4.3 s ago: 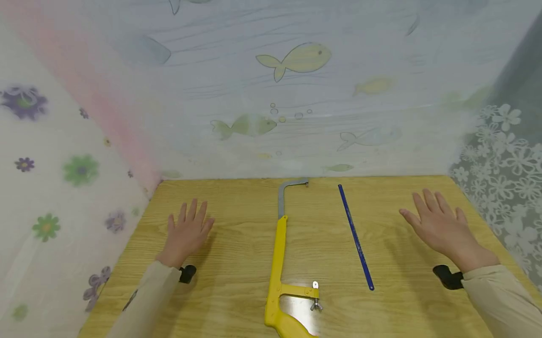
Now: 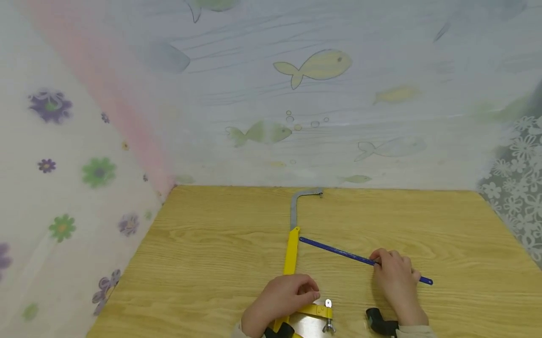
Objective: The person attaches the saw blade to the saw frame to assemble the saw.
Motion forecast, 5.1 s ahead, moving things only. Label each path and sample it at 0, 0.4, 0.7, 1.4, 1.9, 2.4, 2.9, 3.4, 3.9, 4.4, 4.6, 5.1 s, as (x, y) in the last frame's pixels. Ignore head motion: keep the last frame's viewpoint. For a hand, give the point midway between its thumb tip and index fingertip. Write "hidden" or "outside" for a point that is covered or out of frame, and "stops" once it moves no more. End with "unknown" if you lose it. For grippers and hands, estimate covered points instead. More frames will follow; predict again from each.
blue hacksaw blade: (364, 260) (366, 261) (363, 261) (355, 258) (351, 252) (348, 249) (331, 250) (327, 249) stops
left hand: (316, 294) (316, 301) (316, 303) (316, 305) stops
right hand: (371, 263) (369, 264) (365, 266) (354, 264) (348, 255) (346, 249) (329, 251) (326, 250) (326, 249) (326, 247) (324, 249) (319, 269)

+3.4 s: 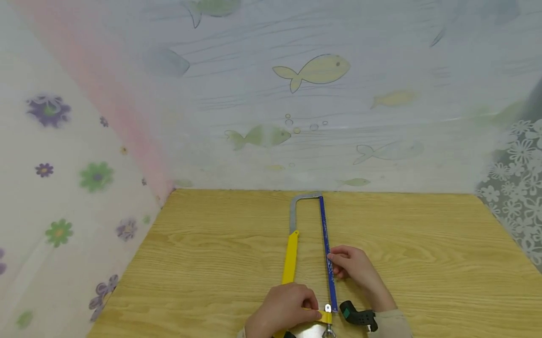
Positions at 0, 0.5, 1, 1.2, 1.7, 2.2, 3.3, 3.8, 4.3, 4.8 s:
right hand: (326, 254) (326, 253) (325, 251) (324, 253) (318, 273) (319, 285) (319, 298) (318, 294) (319, 290) (322, 282)

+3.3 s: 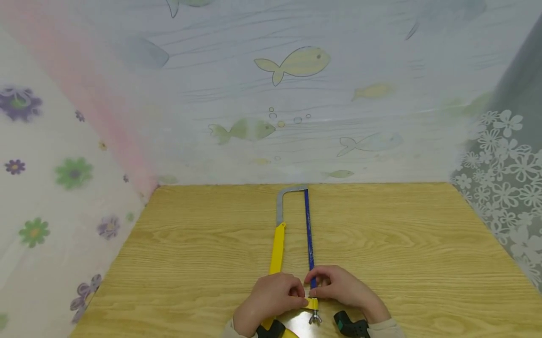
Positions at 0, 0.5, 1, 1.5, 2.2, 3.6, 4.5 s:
right hand: (305, 287) (304, 283) (305, 279) (308, 271) (317, 291) (314, 321) (315, 320)

